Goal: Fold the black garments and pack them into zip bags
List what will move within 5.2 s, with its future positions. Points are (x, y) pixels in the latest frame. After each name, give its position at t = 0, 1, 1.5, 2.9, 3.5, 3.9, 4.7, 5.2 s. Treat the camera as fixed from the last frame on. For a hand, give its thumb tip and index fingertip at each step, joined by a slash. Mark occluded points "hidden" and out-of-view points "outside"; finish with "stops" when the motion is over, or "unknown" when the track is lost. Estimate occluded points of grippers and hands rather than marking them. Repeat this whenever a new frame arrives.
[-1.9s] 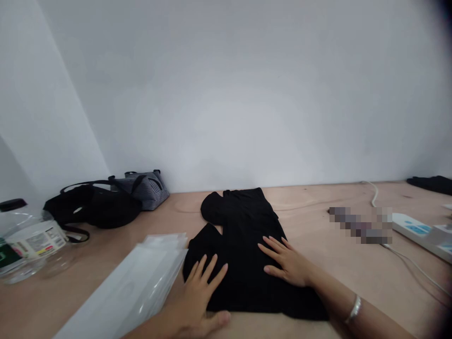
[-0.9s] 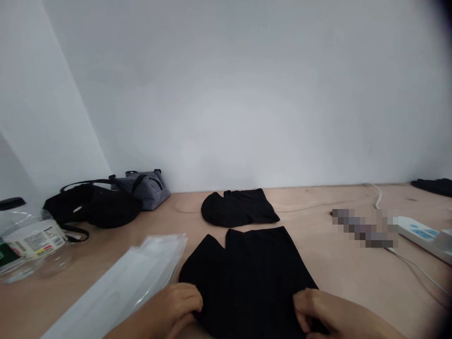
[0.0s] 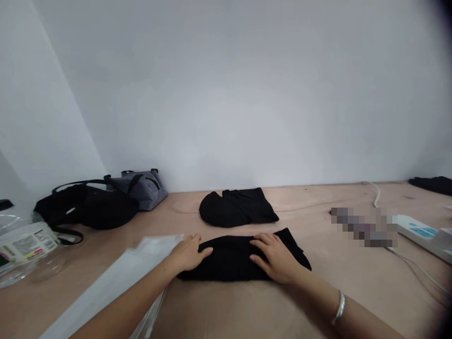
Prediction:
black balaclava: (239, 258) (269, 256) (268, 254) (243, 255) (253, 256) (250, 250) (258, 250) (269, 244)
frosted zip bag: (113, 294) (113, 294) (113, 294) (113, 294) (113, 294) (113, 294) (162, 273) (229, 275)
left hand: (210, 247)/(203, 242) (270, 261)/(273, 232) (270, 275)/(258, 241) (237, 271)/(243, 254) (230, 252)/(232, 238) (207, 257)/(208, 254) (200, 241)/(207, 233) (246, 247)/(243, 246)
right hand: (257, 253)/(252, 243) (282, 244)/(283, 231) (288, 247)/(287, 240) (265, 273)/(253, 264) (265, 239)/(261, 233) (253, 264)/(248, 246) (253, 280)/(258, 240) (266, 248)/(260, 237)

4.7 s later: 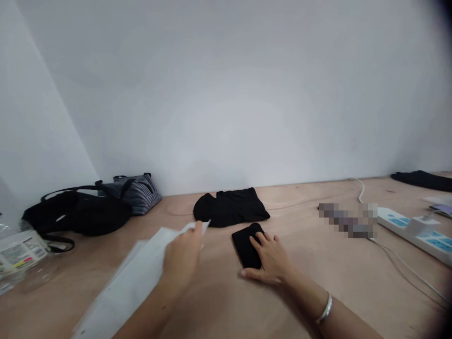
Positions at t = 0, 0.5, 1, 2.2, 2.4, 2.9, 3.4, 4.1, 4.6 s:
black balaclava: (249, 247) (259, 240) (244, 251) (250, 282) (246, 280) (240, 276) (239, 272) (239, 271) (241, 265)
frosted zip bag: (152, 268) (218, 270) (213, 264) (227, 244) (223, 245) (229, 244) (232, 245) (232, 247) (233, 250)
left hand: (192, 240)/(199, 232) (238, 245)/(235, 244) (226, 244)/(229, 252) (242, 270)/(245, 258) (236, 266)/(242, 252) (233, 270)/(242, 257) (237, 276)/(246, 258) (233, 271)/(245, 265) (233, 274)/(244, 252)
right hand: (243, 274)/(249, 238) (256, 245)/(251, 234) (236, 265)/(233, 241) (266, 314)/(246, 261) (261, 305)/(239, 256) (249, 289)/(244, 261) (246, 285)/(241, 261) (258, 269)/(246, 268) (253, 272)/(242, 250)

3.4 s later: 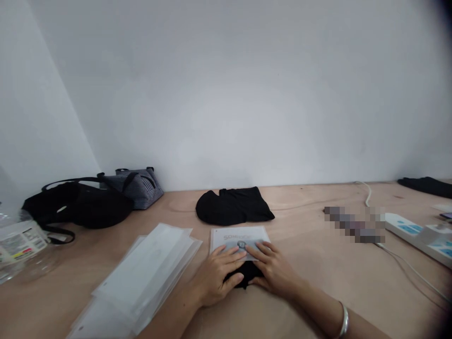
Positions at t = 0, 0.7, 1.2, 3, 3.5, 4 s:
black balaclava: (244, 273) (244, 273) (245, 267) (246, 253) (260, 256) (319, 243)
frosted zip bag: (239, 246) (240, 248) (240, 251) (246, 251) (261, 254) (319, 243)
left hand: (242, 278)/(252, 260) (238, 273)/(251, 267) (237, 275)/(249, 253) (249, 273)/(239, 244) (235, 255)/(226, 239) (210, 244)/(201, 235)
right hand: (250, 287)/(245, 262) (263, 272)/(251, 270) (258, 274)/(247, 251) (254, 271)/(244, 244) (255, 281)/(245, 257) (296, 231)/(295, 221)

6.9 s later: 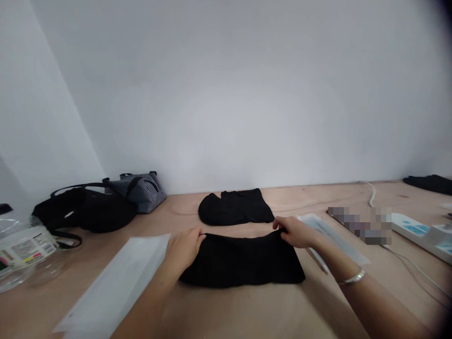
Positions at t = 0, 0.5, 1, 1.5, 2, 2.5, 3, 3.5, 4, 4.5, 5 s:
black balaclava: (242, 260) (237, 256) (238, 257) (241, 257) (252, 255) (254, 253) (238, 254) (240, 261) (235, 258) (240, 258) (252, 256)
left hand: (202, 237)/(200, 241) (226, 250)/(228, 238) (210, 246)/(210, 238) (196, 263)/(194, 247) (237, 254)/(238, 247) (213, 239)/(216, 233) (203, 236)/(208, 235) (235, 262)/(239, 243) (224, 274)/(231, 248) (228, 255)/(230, 245) (194, 252)/(194, 248)
right hand: (287, 235)/(275, 231) (250, 251)/(244, 240) (239, 256)/(238, 240) (221, 272)/(222, 247) (263, 240)/(261, 229) (276, 242)/(279, 226) (223, 252)/(223, 228) (243, 283)/(242, 244) (253, 260)/(239, 246) (245, 256)/(235, 245) (240, 265)/(245, 243)

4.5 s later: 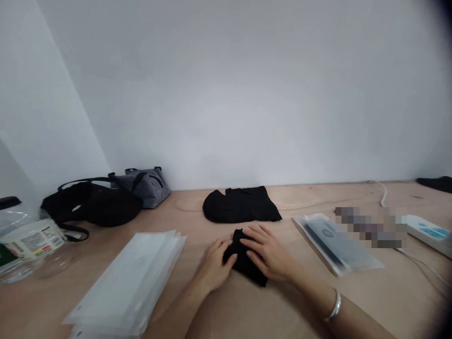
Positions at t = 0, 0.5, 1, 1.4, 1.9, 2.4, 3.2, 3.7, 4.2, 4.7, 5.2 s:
black balaclava: (247, 257) (260, 255) (260, 255) (259, 251) (256, 256) (261, 263) (256, 282) (249, 270) (247, 266) (247, 265) (247, 257)
frosted zip bag: (126, 279) (126, 279) (131, 273) (216, 271) (222, 271) (223, 268) (231, 249) (236, 245) (239, 245) (242, 248) (242, 252)
left hand: (234, 254)/(236, 243) (200, 250)/(200, 245) (152, 250)/(149, 256) (231, 251)/(233, 259) (237, 256)/(240, 265) (240, 250)/(244, 258) (247, 285)/(250, 265) (243, 277)/(252, 258) (235, 272)/(249, 259) (230, 272)/(247, 264) (233, 263)/(240, 266)
right hand: (252, 255)/(241, 243) (247, 264)/(252, 242) (259, 286)/(249, 247) (253, 273)/(246, 246) (251, 269)/(243, 249) (245, 277)/(239, 250) (273, 311)/(251, 260) (253, 282)/(247, 254) (261, 267)/(254, 261) (269, 269)/(262, 269) (273, 262)/(263, 263)

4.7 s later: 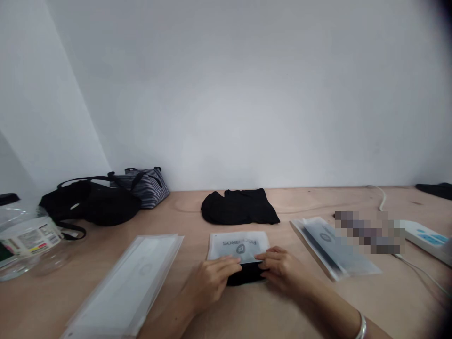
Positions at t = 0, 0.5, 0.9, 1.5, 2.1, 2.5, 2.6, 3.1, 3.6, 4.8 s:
black balaclava: (244, 267) (244, 260) (244, 257) (246, 257) (249, 257) (247, 259) (246, 259) (263, 225) (323, 234) (324, 233)
black balaclava: (240, 207) (240, 207) (240, 207) (240, 207) (240, 207) (240, 207) (240, 207) (240, 207) (240, 207) (248, 270)
frosted zip bag: (239, 250) (239, 254) (243, 255) (246, 255) (249, 256) (247, 256) (246, 256) (263, 224) (323, 234) (324, 232)
left hand: (226, 275)/(243, 267) (229, 265)/(237, 268) (230, 271)/(239, 266) (204, 275)/(209, 283) (212, 273)/(214, 277) (245, 286)/(243, 250) (244, 285)/(242, 250) (221, 249)/(220, 235) (234, 260)/(228, 244) (208, 291)/(216, 280)
right hand: (265, 273)/(259, 272) (269, 265)/(260, 266) (272, 275)/(268, 276) (212, 280)/(214, 279) (288, 279)/(290, 286) (260, 285)/(239, 255) (259, 283)/(238, 254) (278, 243)/(257, 228) (291, 234)/(289, 221) (286, 270)/(283, 276)

